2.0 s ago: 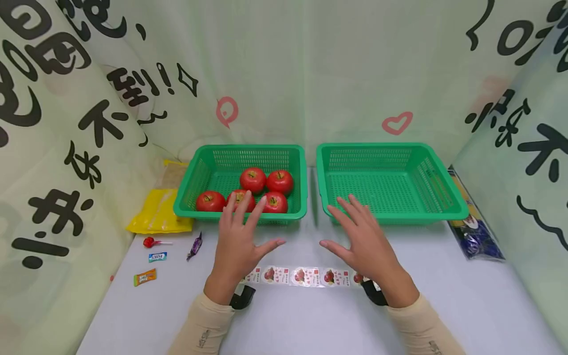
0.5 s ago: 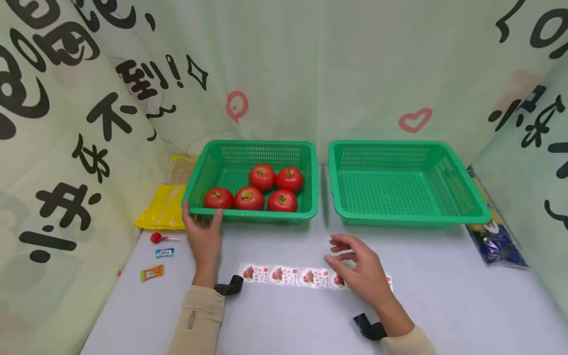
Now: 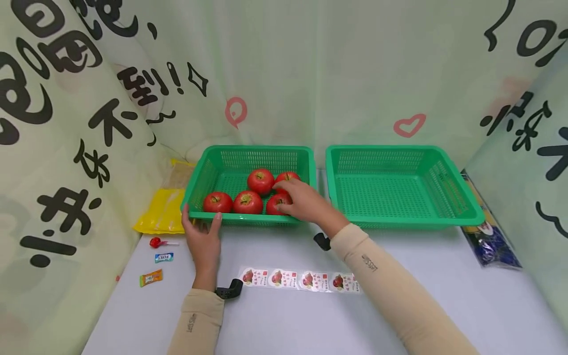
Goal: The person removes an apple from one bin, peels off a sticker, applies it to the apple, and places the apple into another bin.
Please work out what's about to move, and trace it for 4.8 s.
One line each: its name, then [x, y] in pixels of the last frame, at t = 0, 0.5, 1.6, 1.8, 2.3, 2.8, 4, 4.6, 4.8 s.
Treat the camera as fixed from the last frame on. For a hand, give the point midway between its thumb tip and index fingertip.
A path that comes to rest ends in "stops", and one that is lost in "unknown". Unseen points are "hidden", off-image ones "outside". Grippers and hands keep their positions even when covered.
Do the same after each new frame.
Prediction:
red apple: [280, 204] [279, 205] [274, 195] [278, 189] [293, 197] [318, 241] [310, 241] stops
white fruit sticker: [255, 277] [255, 277] [255, 277] [255, 277] [255, 277] [255, 277] [255, 277] [255, 277] [268, 282]
sticker backing strip: [314, 281] [314, 281] [314, 281] [314, 281] [314, 281] [314, 281] [314, 281] [323, 282] [330, 284]
left hand: [212, 206] [212, 208] [213, 207] [212, 207] [212, 207] [211, 207] [222, 228] [256, 257] [263, 259]
right hand: [284, 197] [283, 202] [279, 192] [284, 187] [298, 196] [321, 237] [316, 240] [289, 276] [286, 281]

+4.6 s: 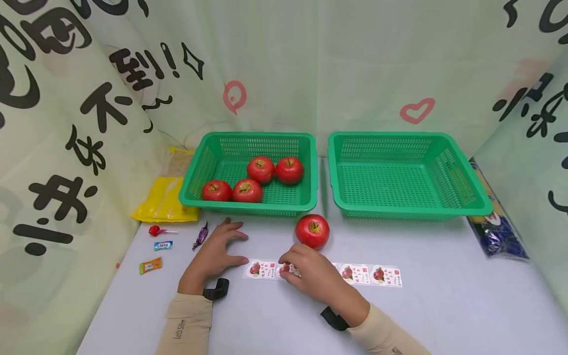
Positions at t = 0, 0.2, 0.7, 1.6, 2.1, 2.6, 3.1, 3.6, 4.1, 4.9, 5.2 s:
white fruit sticker: [262, 269] [268, 273] [268, 273] [267, 273] [267, 273] [268, 274] [289, 266] [313, 249] stops
left hand: [256, 247] [263, 249] [264, 248] [264, 249] [264, 249] [264, 249] [264, 249] [265, 250] [283, 232] [312, 229] [312, 229]
right hand: [289, 267] [286, 272] [281, 270] [282, 270] [282, 273] [282, 266] [297, 261] [324, 247] [324, 245] [326, 245] [327, 241]

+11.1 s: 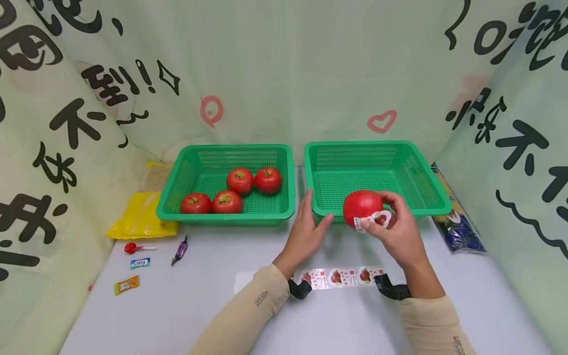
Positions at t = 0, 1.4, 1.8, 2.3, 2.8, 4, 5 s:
red apple: [363, 210] [325, 173] stops
white fruit sticker: [373, 221] [325, 176] stops
left hand: [328, 201] [329, 200] [328, 200] [268, 213] [188, 213] stops
right hand: [372, 205] [328, 171] [325, 169] [312, 208] [315, 244] [286, 194] [267, 190]

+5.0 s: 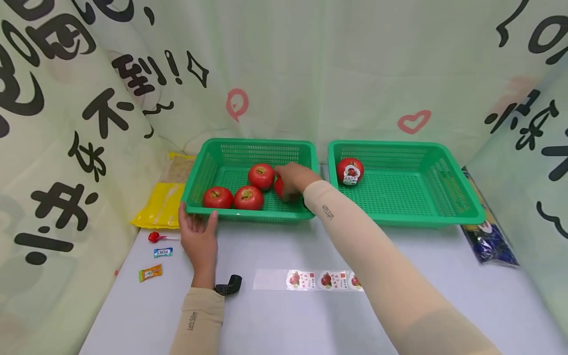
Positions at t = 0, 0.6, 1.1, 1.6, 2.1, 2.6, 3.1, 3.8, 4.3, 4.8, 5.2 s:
red apple: [286, 186] [306, 176] [326, 240] [315, 238] stops
white fruit sticker: [301, 280] [301, 280] [301, 280] [301, 280] [301, 280] [301, 280] [299, 287] [300, 288] [319, 283] [318, 259] [317, 255]
sticker backing strip: [330, 281] [330, 281] [330, 281] [330, 281] [330, 281] [330, 281] [335, 292] [335, 292] [332, 287] [328, 277] [329, 277]
left hand: [208, 205] [209, 205] [206, 206] [257, 230] [281, 256] stops
right hand: [289, 187] [308, 176] [332, 237] [320, 235] [318, 236] [321, 247] [302, 281] [305, 279] [324, 276] [325, 250] [327, 246]

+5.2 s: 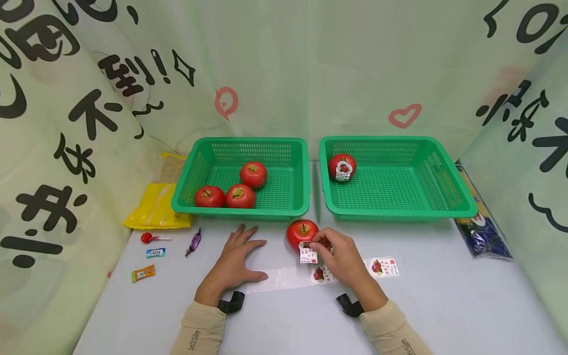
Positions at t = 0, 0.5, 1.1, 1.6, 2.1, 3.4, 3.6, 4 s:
left hand: [274, 256] [275, 257] [276, 255] [299, 235] [306, 232] stops

